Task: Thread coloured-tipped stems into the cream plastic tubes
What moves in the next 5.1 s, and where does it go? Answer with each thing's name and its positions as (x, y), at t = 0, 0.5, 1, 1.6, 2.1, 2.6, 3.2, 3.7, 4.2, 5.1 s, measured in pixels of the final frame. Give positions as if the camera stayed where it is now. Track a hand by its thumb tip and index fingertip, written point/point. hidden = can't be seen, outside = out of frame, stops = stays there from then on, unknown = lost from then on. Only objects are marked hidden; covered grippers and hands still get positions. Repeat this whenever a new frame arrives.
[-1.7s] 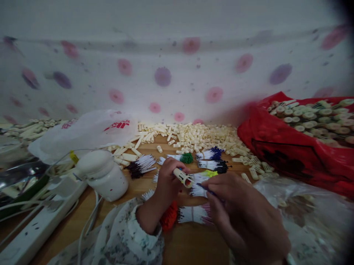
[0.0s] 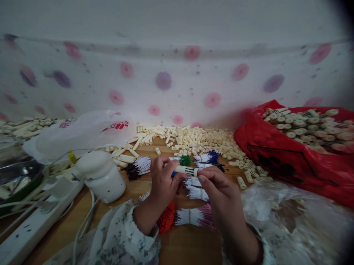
cream slotted plastic tube: (186, 171) (187, 170) (181, 177) (183, 180) (184, 181) (184, 181) (179, 176) (167, 169) (168, 172) (173, 178)
cream plastic end cap: hidden hidden hidden hidden hidden hidden (200, 184) (196, 171) (198, 174) (197, 176)
left hand: (188, 176)/(180, 165) (185, 173)/(185, 172) (196, 179)/(185, 186) (197, 182)/(189, 190) (196, 183)/(187, 189) (196, 183)/(186, 189) (197, 182)/(200, 178) (187, 171)/(186, 174) (189, 172)/(187, 176) (190, 174)/(189, 180)
right hand: (200, 177)/(196, 178) (210, 182)/(203, 179) (303, 184)/(297, 175) (288, 218)/(277, 211) (275, 205)/(270, 205) unknown

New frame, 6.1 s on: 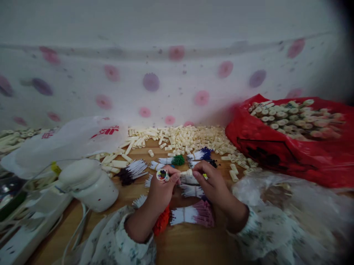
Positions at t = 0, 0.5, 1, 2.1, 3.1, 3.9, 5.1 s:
cream slotted plastic tube: (163, 175) (168, 182) (175, 184) (177, 181) (190, 184) (188, 186) (185, 192)
cream plastic end cap: (187, 174) (188, 175) (197, 193) (179, 188) (203, 189) (198, 191) (192, 197)
left hand: (180, 173)/(179, 180) (180, 174)/(179, 181) (180, 174)/(184, 177) (178, 177)/(180, 182) (192, 191)/(186, 182) (187, 188)/(189, 181) (186, 194)/(191, 186)
right hand: (195, 171)/(195, 177) (194, 171)/(196, 178) (209, 200)/(207, 198) (185, 189)/(183, 195) (212, 192)/(208, 192) (205, 197)/(204, 196) (200, 204)/(196, 207)

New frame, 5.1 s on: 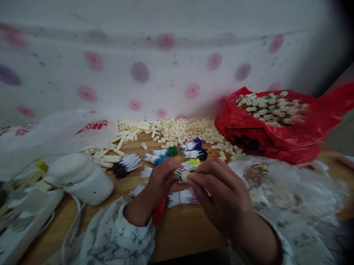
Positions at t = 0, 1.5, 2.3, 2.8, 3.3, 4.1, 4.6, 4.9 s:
cream slotted plastic tube: (180, 174) (181, 174) (207, 154) (288, 105) (269, 105) hidden hidden hidden
cream plastic end cap: (186, 177) (186, 156) (223, 144) hidden hidden hidden hidden hidden
left hand: (180, 177)/(184, 171) (183, 168)/(188, 178) (186, 169)/(189, 164) (179, 161)/(179, 161) (180, 164)/(182, 169) (183, 170)/(186, 176) (163, 157)/(167, 163) (142, 152)/(152, 151)
right hand: (193, 181)/(190, 184) (192, 160)/(185, 150) (232, 139)/(230, 144) (291, 97)/(288, 98) (269, 104)/(267, 107) (180, 128)/(180, 124) (147, 140)/(147, 136) (149, 160)/(147, 157)

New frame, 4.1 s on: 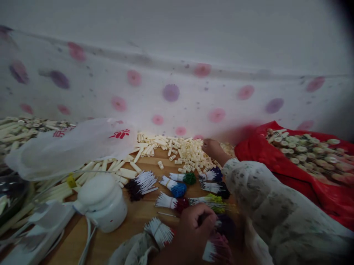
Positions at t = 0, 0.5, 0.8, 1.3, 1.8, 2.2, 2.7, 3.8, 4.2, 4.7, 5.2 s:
cream slotted plastic tube: hidden hidden (171, 180) (221, 204) (216, 210) (212, 206) (224, 229) (221, 233) (222, 222) (232, 235) (227, 243)
left hand: (215, 217)/(216, 224) (190, 192)/(193, 199) (168, 180)/(176, 179) (220, 216)/(218, 199) (219, 216)/(218, 202) (210, 210)/(209, 205) (229, 240)/(221, 235) (225, 242)/(213, 241) (230, 234)/(225, 235) (235, 240)/(228, 252) (233, 251)/(229, 259)
right hand: (201, 151)/(201, 146) (165, 157)/(165, 152) (173, 189)/(169, 183) (225, 205)/(226, 198) (222, 211)/(216, 198) (217, 218)/(217, 186) (248, 205)/(224, 181) (241, 205)/(223, 182) (246, 204)/(233, 191) (235, 217)/(246, 235) (237, 243)/(240, 247)

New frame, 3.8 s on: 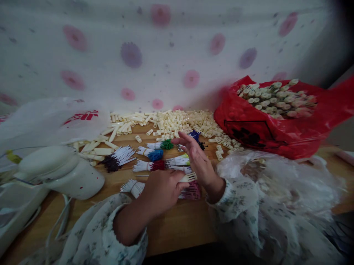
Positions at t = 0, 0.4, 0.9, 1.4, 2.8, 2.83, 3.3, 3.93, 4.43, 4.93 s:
cream slotted plastic tube: (187, 178) (185, 169) (187, 173) (183, 180) (180, 168) (180, 168) (167, 147) (160, 166) (153, 158) (149, 146)
dark brown-tipped stem: hidden hidden hidden hidden hidden hidden hidden hidden (122, 152) (163, 158)
left hand: (188, 183)/(180, 185) (190, 175)/(188, 178) (189, 176)/(187, 187) (187, 185)/(189, 192) (182, 173)/(181, 174) (182, 173)/(181, 173) (170, 164)/(168, 162) (158, 172)/(156, 175) (154, 162)/(151, 168) (161, 150)/(161, 152)
right hand: (193, 147)/(180, 134) (196, 144)/(185, 136) (188, 158)/(198, 170) (186, 175)/(193, 180) (185, 161)/(188, 163) (185, 161)/(188, 162) (176, 152)/(180, 153) (126, 160)/(126, 161) (133, 152)/(129, 152) (164, 163)/(154, 152)

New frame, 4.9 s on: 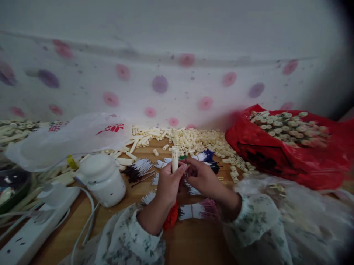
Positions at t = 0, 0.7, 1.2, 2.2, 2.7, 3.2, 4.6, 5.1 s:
cream slotted plastic tube: (175, 160) (185, 167) (198, 177) (201, 182) (201, 174) (200, 174) (216, 205) (216, 203)
dark brown-tipped stem: (186, 172) (195, 171) (233, 181) (224, 180) (211, 173) (204, 173) (219, 203) (220, 200)
left hand: (187, 165)/(184, 166) (194, 174)/(191, 174) (198, 180)/(202, 175) (200, 181)/(204, 177) (198, 178)/(200, 165) (195, 174)/(196, 167) (214, 209)/(207, 206) (212, 205)/(207, 203)
right hand: (188, 178)/(178, 166) (199, 167)/(196, 166) (264, 192)/(260, 192) (232, 185)/(226, 185) (216, 173)/(216, 171) (211, 173)/(210, 173) (183, 156)/(181, 158) (179, 157)/(180, 157)

